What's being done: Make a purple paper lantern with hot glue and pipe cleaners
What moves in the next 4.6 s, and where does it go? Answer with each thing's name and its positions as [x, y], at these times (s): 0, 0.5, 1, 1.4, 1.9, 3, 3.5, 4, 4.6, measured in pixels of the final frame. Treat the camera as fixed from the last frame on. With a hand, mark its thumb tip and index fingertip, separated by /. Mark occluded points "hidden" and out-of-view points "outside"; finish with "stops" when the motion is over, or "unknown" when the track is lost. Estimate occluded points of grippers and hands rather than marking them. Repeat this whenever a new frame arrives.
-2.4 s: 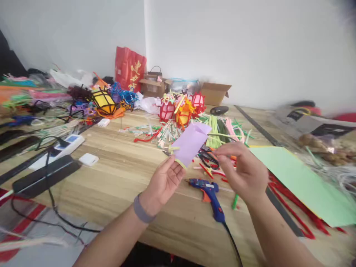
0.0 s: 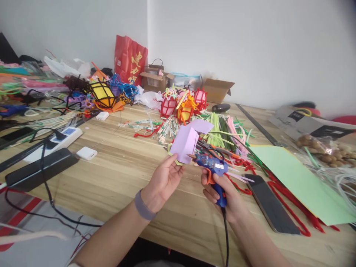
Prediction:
blue hot glue gun: [215, 171] [210, 172] [211, 172] [212, 173] [219, 176] [204, 199] stops
left hand: [178, 154]/[176, 153] [177, 153]/[178, 150] [176, 153]/[179, 149] [176, 154]/[180, 149] [175, 153]/[180, 149] [171, 150]/[179, 143] [174, 150]/[183, 144] [182, 154]/[183, 149] [182, 155]/[182, 152]
right hand: [212, 174]/[204, 175] [206, 176]/[200, 176] [205, 175]/[200, 174] [204, 176]/[199, 180] [207, 178]/[204, 177] [185, 163]/[183, 164] [188, 165]/[186, 167] [193, 163]/[191, 165] [192, 163]/[191, 164]

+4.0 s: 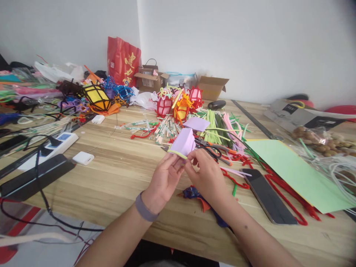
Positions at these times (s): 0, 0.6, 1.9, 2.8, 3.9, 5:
purple paper lantern with yellow-green pipe cleaner trim: [183, 143] [184, 143] [187, 144] [187, 145] [189, 144] [191, 149]
left hand: [179, 153]/[179, 148] [178, 154]/[178, 151] [182, 158]/[180, 153] [178, 158]/[178, 157] stops

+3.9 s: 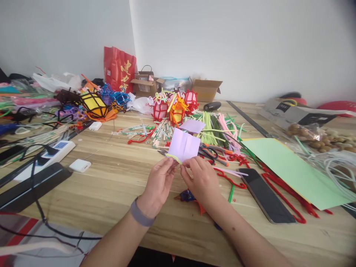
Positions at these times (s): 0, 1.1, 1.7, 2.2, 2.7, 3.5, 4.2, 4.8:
purple paper lantern with yellow-green pipe cleaner trim: [184, 147] [185, 151] [188, 164] [195, 155] [197, 154] [196, 156] [201, 153] [193, 161]
left hand: [176, 158]/[174, 159] [174, 159]/[173, 161] [170, 155]/[174, 154] [177, 166]/[176, 162] [178, 167]/[177, 161] [174, 161]/[177, 154] [182, 169]/[177, 171] [175, 162]/[174, 158]
right hand: [184, 165]/[184, 169] [187, 163]/[185, 160] [198, 158]/[203, 140] [209, 157]/[209, 150] [211, 157]/[211, 153] [211, 156]/[211, 153] [215, 158]/[214, 156] [203, 164]/[201, 163]

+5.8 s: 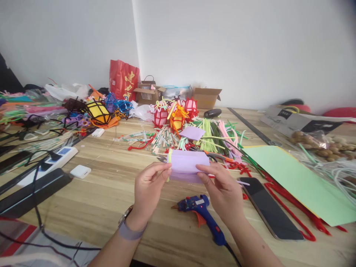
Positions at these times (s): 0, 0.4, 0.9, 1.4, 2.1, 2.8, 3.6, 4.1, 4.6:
purple paper lantern with yellow-green pipe cleaner trim: [189, 165] [189, 165] [191, 166] [192, 166] [196, 168] [193, 170] [197, 169] [196, 170] [169, 152]
left hand: [169, 171]/[170, 165] [170, 172]/[171, 168] [172, 176]/[174, 173] [172, 173]/[175, 170] [179, 183]/[184, 184] [174, 176]/[176, 174] [174, 168]/[173, 172] [182, 177]/[180, 182] [160, 162]/[159, 161]
right hand: [200, 173]/[195, 167] [202, 173]/[195, 170] [205, 173]/[200, 173] [205, 172]/[200, 170] [191, 179]/[187, 181] [203, 174]/[202, 174] [208, 167]/[208, 154] [205, 168]/[207, 154] [210, 225]/[212, 222]

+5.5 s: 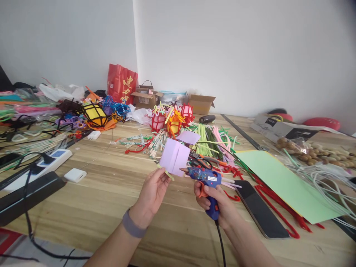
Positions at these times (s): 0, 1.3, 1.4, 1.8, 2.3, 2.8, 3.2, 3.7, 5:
blue hot glue gun: [208, 180] [208, 189] stops
left hand: [166, 168]/[165, 168] [173, 170]/[172, 175] stops
right hand: [203, 186]/[197, 187] [194, 190]/[193, 194] [194, 190]/[194, 194] [194, 189]/[194, 194] [194, 189]/[194, 194] [194, 189]/[195, 194] [195, 189]/[195, 195] [194, 189]/[196, 197] [195, 189]/[198, 202]

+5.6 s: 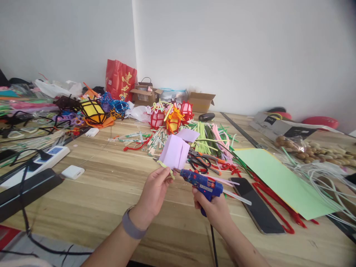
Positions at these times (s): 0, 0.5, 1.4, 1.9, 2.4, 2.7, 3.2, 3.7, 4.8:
purple paper lantern with yellow-green pipe cleaner trim: [174, 153] [164, 151] [161, 147] [161, 147] [162, 148] [166, 148] [166, 149] stops
blue hot glue gun: [207, 188] [212, 186] [199, 202] [196, 202] [193, 206] stops
left hand: [173, 168]/[173, 172] [162, 162]/[161, 164] [158, 160]/[156, 160] [158, 159]/[156, 160] [160, 160]/[159, 161] [163, 161]/[163, 162] stops
right hand: [191, 187]/[193, 195] [209, 194]/[208, 195] [210, 233]/[200, 216] [212, 233]/[200, 214] [202, 200]/[200, 202] [172, 176]/[174, 172] [172, 169]/[170, 171] [172, 169]/[169, 171] [173, 166]/[172, 170]

